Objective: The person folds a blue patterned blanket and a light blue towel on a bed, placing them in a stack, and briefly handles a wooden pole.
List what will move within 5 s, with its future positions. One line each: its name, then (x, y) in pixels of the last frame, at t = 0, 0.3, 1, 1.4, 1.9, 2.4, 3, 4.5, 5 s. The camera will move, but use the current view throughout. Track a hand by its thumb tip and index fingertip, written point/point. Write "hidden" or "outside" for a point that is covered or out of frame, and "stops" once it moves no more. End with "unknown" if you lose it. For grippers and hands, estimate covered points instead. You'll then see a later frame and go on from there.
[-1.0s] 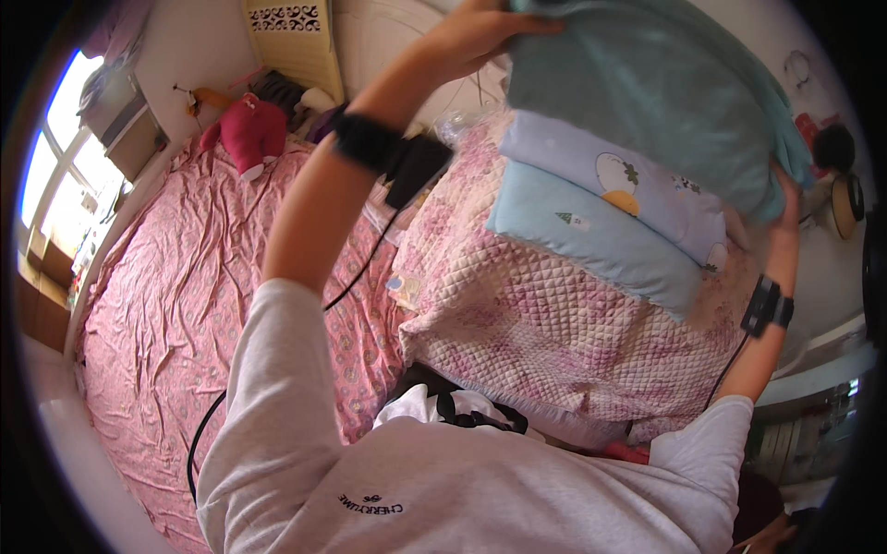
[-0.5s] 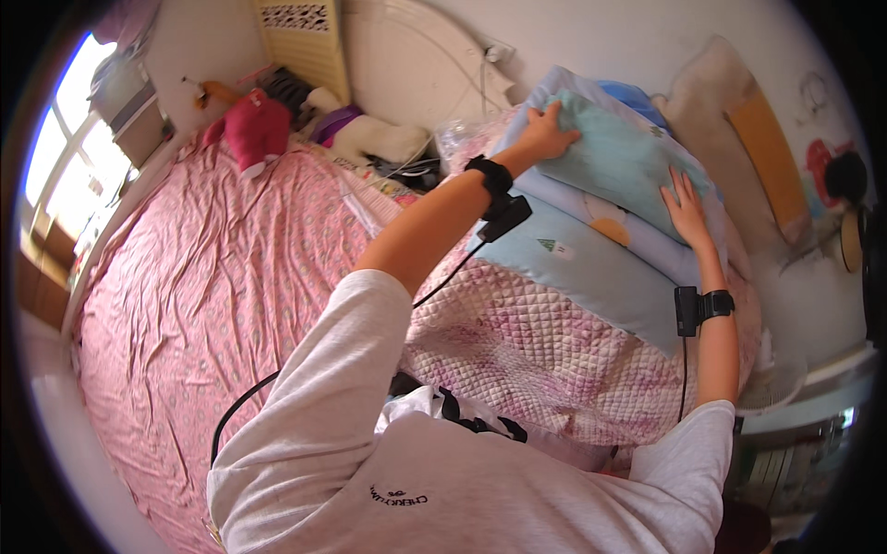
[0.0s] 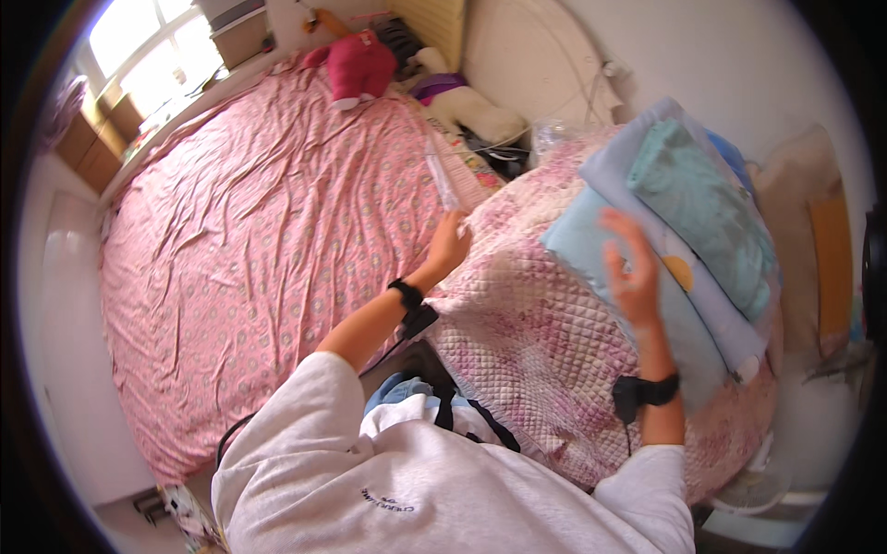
left hand: (469, 231)/(466, 217) (314, 335)/(310, 329) (290, 348)/(290, 347) (308, 331)/(307, 331) (325, 311)/(327, 312) (328, 317)/(327, 319) (339, 328)/(341, 331) (301, 379)/(304, 380) (245, 473)/(249, 471)
right hand: (614, 246)/(609, 225) (417, 293)/(410, 289) (405, 312)/(404, 313) (415, 302)/(412, 303) (446, 248)/(449, 252) (455, 222)/(469, 208) (470, 284)/(464, 270) (384, 302)/(388, 306) (243, 408)/(248, 411)

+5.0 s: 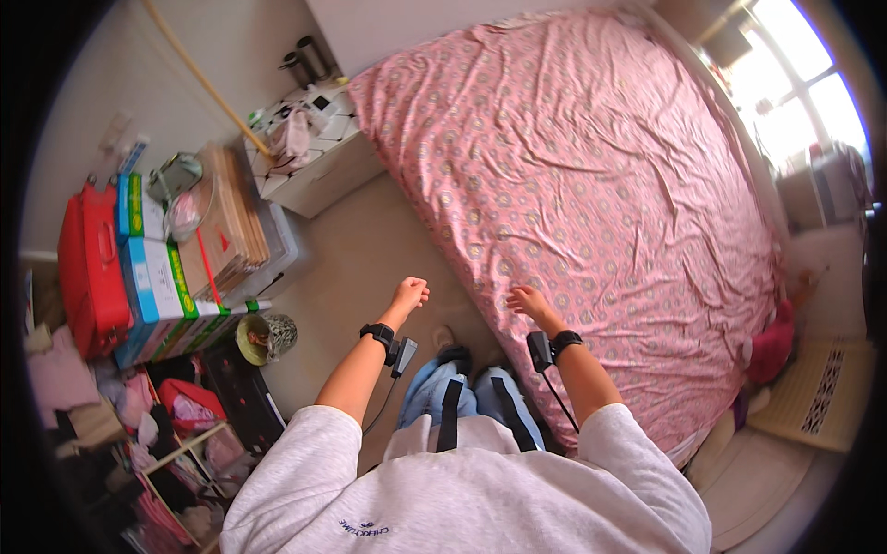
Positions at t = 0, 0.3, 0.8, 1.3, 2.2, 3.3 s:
pink patterned bed sheet: (589, 208) (589, 208) (589, 208) (589, 208) (534, 124) (577, 124)
left hand: (424, 281)/(425, 284) (378, 271)/(381, 274) (352, 188)/(355, 193) (363, 147)/(365, 151) (362, 109)/(356, 113) (417, 93)/(418, 92)
right hand: (515, 290)/(508, 291) (476, 246)/(474, 251) (495, 200)/(495, 207) (428, 156)/(427, 163) (416, 175)/(413, 180) (446, 146)/(438, 152)

